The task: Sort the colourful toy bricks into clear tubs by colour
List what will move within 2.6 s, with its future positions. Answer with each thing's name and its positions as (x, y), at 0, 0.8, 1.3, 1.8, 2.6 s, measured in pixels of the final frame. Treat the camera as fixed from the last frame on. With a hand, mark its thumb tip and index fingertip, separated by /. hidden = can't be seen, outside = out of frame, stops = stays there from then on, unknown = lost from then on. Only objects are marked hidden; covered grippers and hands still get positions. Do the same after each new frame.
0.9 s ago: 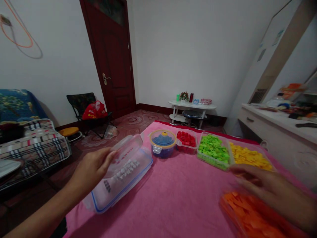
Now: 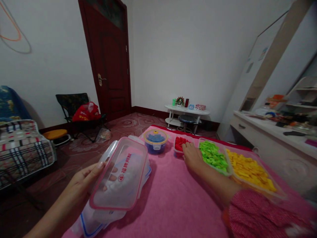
small pink-rimmed lid: (121, 174) (176, 188) (175, 188) (176, 189) (181, 155)
small tub of red bricks: (182, 145) (176, 193) (176, 194) (176, 195) (181, 160)
left hand: (111, 166)/(115, 167) (161, 173)/(164, 173) (162, 175)/(161, 171) (168, 183)/(165, 177) (175, 161)/(171, 154)
right hand: (186, 153)/(183, 150) outside (188, 236)/(185, 197) (191, 226)/(182, 199) (192, 175)/(185, 158)

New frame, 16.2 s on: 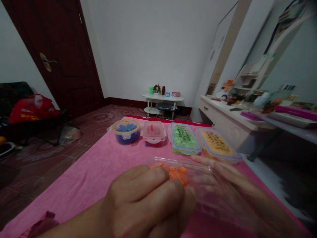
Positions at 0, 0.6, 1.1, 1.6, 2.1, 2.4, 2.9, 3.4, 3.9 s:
clear plastic lid: (191, 185) (176, 173) (170, 174) (171, 177) (186, 175) (191, 175) (168, 171) stops
clear tub for orange bricks: (176, 177) (176, 177) (176, 177) (169, 180) (185, 179) (191, 179) (168, 176) stops
orange toy bricks: (174, 175) (174, 175) (174, 175) (166, 180) (184, 178) (190, 178) (166, 175) stops
left hand: (186, 203)/(192, 203) (149, 163)/(149, 159) (150, 169)/(146, 161) (151, 175)/(147, 176) (158, 171)/(156, 169) (158, 171)/(157, 172) (150, 164)/(147, 165) (143, 152)/(143, 153) (167, 185)/(166, 162)
right hand: (214, 160)/(196, 157) (186, 154)/(184, 151) (179, 154)/(176, 150) (184, 160)/(182, 160) (190, 157)/(189, 157) (193, 159)/(193, 154) (185, 161)/(184, 157) (195, 157)/(193, 154) (177, 177)/(178, 160)

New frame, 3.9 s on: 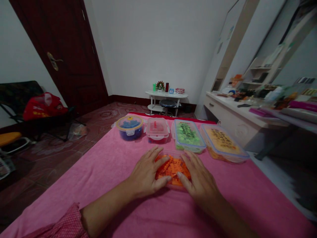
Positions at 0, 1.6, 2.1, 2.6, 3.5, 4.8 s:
clear plastic lid: (173, 168) (164, 183) (70, 176) (51, 209) (81, 184) (81, 184)
clear tub for orange bricks: (173, 172) (173, 172) (173, 172) (175, 172) (170, 182) (170, 183)
orange toy bricks: (173, 171) (173, 171) (173, 171) (172, 171) (170, 184) (165, 182)
left hand: (170, 181)/(170, 158) (145, 160)/(151, 149) (49, 173)/(45, 165) (75, 205)/(93, 187) (151, 170)/(155, 167) (140, 152)/(146, 158)
right hand: (180, 173)/(182, 157) (192, 169)/(188, 160) (193, 161)/(191, 158) (190, 165)/(189, 154) (194, 177)/(191, 182) (204, 172)/(201, 185)

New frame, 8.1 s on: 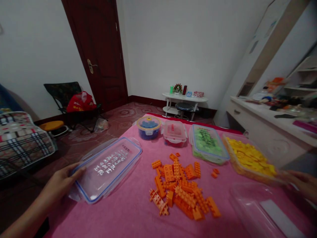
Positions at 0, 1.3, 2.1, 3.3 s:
large clear tub for yellow bricks: hidden hidden (181, 156) (234, 133)
yellow toy bricks: hidden hidden (176, 170) (179, 187)

